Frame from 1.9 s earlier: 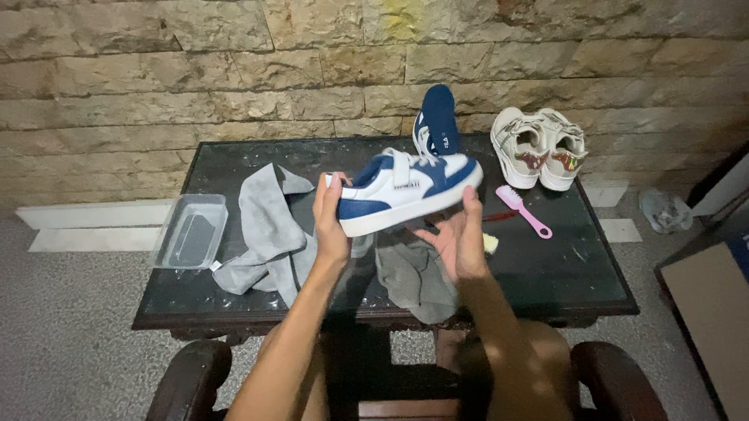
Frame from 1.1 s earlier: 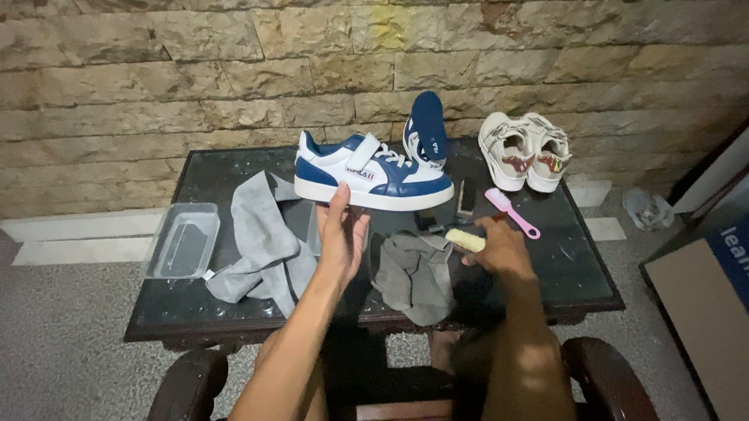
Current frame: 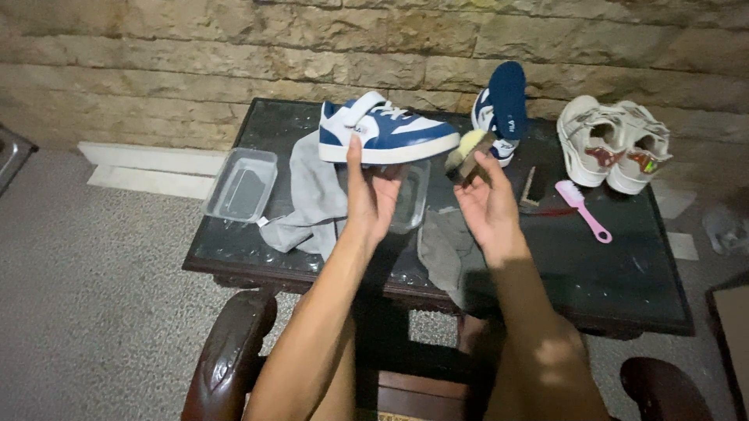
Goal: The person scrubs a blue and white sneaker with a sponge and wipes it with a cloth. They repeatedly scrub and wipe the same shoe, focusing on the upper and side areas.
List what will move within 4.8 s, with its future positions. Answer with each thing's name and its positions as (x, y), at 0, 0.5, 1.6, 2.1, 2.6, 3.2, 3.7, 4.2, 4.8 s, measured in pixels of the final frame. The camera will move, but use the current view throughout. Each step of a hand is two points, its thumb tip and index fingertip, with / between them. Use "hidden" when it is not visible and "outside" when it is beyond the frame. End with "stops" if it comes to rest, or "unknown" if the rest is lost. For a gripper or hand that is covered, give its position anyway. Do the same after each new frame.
blue and white sneaker: (384, 132) (352, 126) (383, 131) (393, 142) (400, 143) (393, 143) (394, 155) (398, 156) (401, 169)
scrub brush with pale yellow bristles: (468, 156) (403, 190) (415, 201) (427, 209) (431, 209) (463, 190) (497, 180) (485, 186) (503, 185)
left hand: (351, 131)/(375, 130) (307, 126)/(345, 125) (340, 125)/(374, 128) (350, 136)/(387, 134) (371, 130)/(397, 127) (373, 132)/(396, 128) (407, 145)/(398, 140) (424, 146)/(396, 144) (429, 154)/(405, 151)
right hand: (478, 153)/(479, 152) (411, 207)/(396, 195) (417, 210)/(416, 203) (433, 217)/(434, 213) (436, 220)/(437, 232) (459, 192)/(481, 160) (485, 190)/(499, 165) (452, 195)/(463, 168) (469, 186)/(482, 163)

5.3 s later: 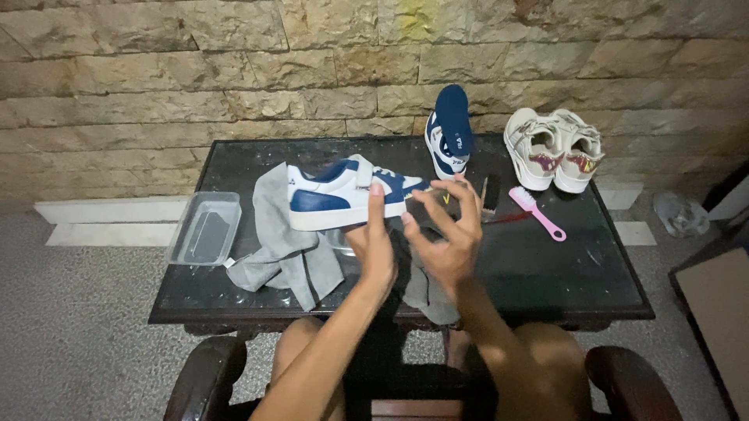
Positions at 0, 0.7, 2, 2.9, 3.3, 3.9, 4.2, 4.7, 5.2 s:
blue and white sneaker: (356, 194) (357, 192) (363, 186) (366, 187) (360, 192) (369, 188) (374, 187) (376, 187) (370, 184)
scrub brush with pale yellow bristles: (437, 206) (458, 200) (438, 218) (446, 216) (440, 215) (441, 215) (441, 217) (439, 220) (462, 215)
left hand: (385, 181)/(355, 181) (378, 177)/(352, 178) (372, 172)/(359, 172) (395, 177)/(362, 175) (386, 185)/(360, 182) (383, 173)/(362, 175) (375, 181)/(380, 184) (378, 174)/(384, 176) (378, 175)/(375, 171)
right hand: (406, 212)/(413, 192) (431, 204)/(439, 184) (403, 229)/(413, 212) (414, 217)/(424, 199) (408, 217)/(419, 199) (408, 217)/(419, 197) (410, 222)/(422, 200) (407, 226)/(415, 209) (428, 213)/(442, 198)

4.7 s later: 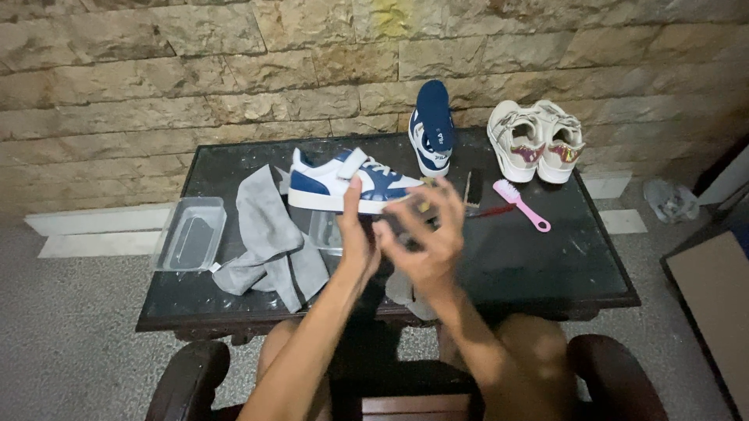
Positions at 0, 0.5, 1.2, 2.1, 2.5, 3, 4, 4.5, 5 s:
blue and white sneaker: (353, 185) (345, 181) (342, 185) (342, 188) (342, 190) (340, 190) (342, 195) (344, 191) (338, 191)
scrub brush with pale yellow bristles: (413, 215) (434, 209) (449, 197) (422, 217) (448, 201) (425, 213) (425, 209) (418, 214) (428, 204)
left hand: (353, 172)/(362, 174) (351, 172)/(351, 168) (335, 180)/(347, 168) (350, 185)/(354, 178) (350, 194)/(354, 177) (348, 193)/(346, 179) (359, 192)/(348, 182) (354, 187)/(345, 175) (357, 189)/(341, 178)
right hand: (381, 222)/(387, 205) (400, 209)/(414, 193) (429, 200)/(441, 179) (388, 223)/(399, 210) (414, 201)/(431, 187) (389, 222)/(401, 206) (392, 212)/(406, 195) (381, 225)/(390, 208) (394, 204)/(406, 192)

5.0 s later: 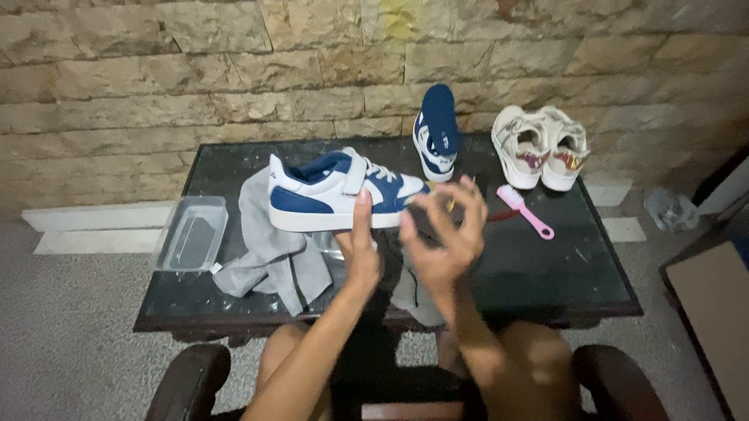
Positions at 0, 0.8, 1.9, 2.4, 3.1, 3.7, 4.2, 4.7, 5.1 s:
scrub brush with pale yellow bristles: (437, 210) (435, 210) (445, 224) (457, 209) (427, 227) (454, 215) (459, 202) (426, 225) (461, 205)
left hand: (365, 194)/(347, 182) (350, 186)/(341, 176) (356, 186)/(360, 183) (362, 190)/(362, 180) (362, 188)/(358, 181) (350, 187)/(348, 176) (351, 195)/(353, 176) (372, 190)/(354, 181) (354, 193)/(349, 178)
right hand: (403, 210)/(415, 198) (408, 211)/(420, 198) (411, 224)/(426, 207) (426, 206)/(443, 188) (389, 235)/(397, 220) (418, 218)/(435, 202) (428, 210)/(446, 189) (388, 238)/(400, 216) (432, 206)/(449, 188)

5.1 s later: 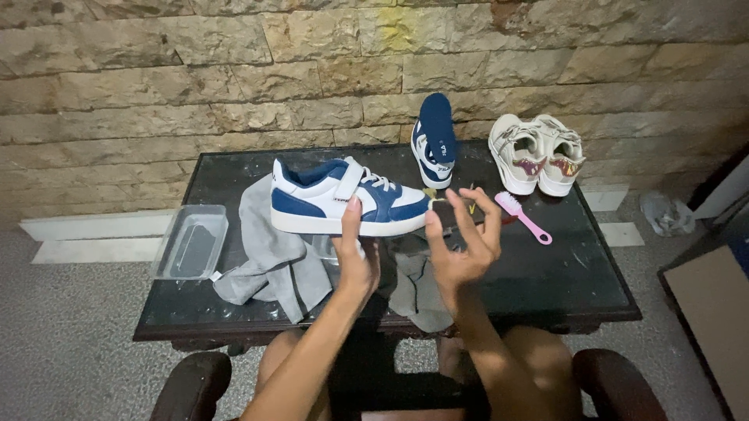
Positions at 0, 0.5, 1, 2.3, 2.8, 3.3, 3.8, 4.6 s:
blue and white sneaker: (349, 200) (351, 197) (342, 193) (351, 194) (345, 192) (353, 189) (361, 199) (369, 200)
scrub brush with pale yellow bristles: (459, 210) (440, 214) (494, 228) (484, 238) stops
dark grey cloth: (418, 283) (418, 283) (418, 283) (427, 246) (376, 248) (438, 213) (415, 237) (458, 241)
left hand: (353, 199)/(348, 185) (362, 192)/(358, 186) (316, 188)/(341, 181) (336, 185)/(357, 176) (346, 189)/(357, 191) (350, 191)/(368, 181) (362, 209)/(380, 194) (341, 196)/(366, 183)
right hand: (430, 211)/(447, 193) (435, 222)/(442, 194) (521, 223)/(515, 233) (432, 270)/(434, 257) (401, 261)/(397, 248) (406, 256)/(377, 231) (393, 235)/(430, 199) (448, 234)/(466, 226)

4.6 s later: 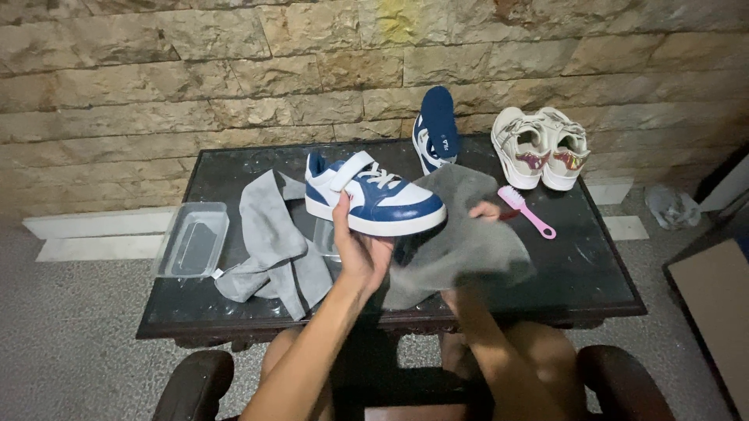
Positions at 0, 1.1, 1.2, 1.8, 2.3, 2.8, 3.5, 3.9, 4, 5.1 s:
blue and white sneaker: (371, 196) (366, 199) (367, 200) (368, 194) (362, 193) (348, 190) (366, 192) (321, 183) (316, 181) (308, 180)
scrub brush with pale yellow bristles: (489, 238) (489, 238) (489, 238) (489, 238) (489, 238) (489, 238) (490, 231) (477, 195) (449, 206) (321, 245)
dark grey cloth: (462, 240) (421, 246) (429, 244) (422, 249) (431, 246) (421, 277) (425, 265) stops
left hand: (342, 192)/(368, 180) (368, 209)/(381, 196) (366, 208)/(376, 191) (355, 195)/(376, 178) (340, 187)/(364, 176) (312, 179)/(357, 177) (333, 180)/(372, 180) (280, 180)/(320, 175) (276, 179)/(315, 173) (268, 181)/(311, 174)
right hand: (452, 231)/(470, 223) (420, 221)/(449, 202) (449, 215)/(458, 207) (433, 225)/(462, 227) (458, 213)/(455, 221) (444, 255)/(432, 215) (489, 244)/(498, 225) (487, 175)/(484, 178) (462, 186)/(460, 189) (369, 243)/(369, 235)

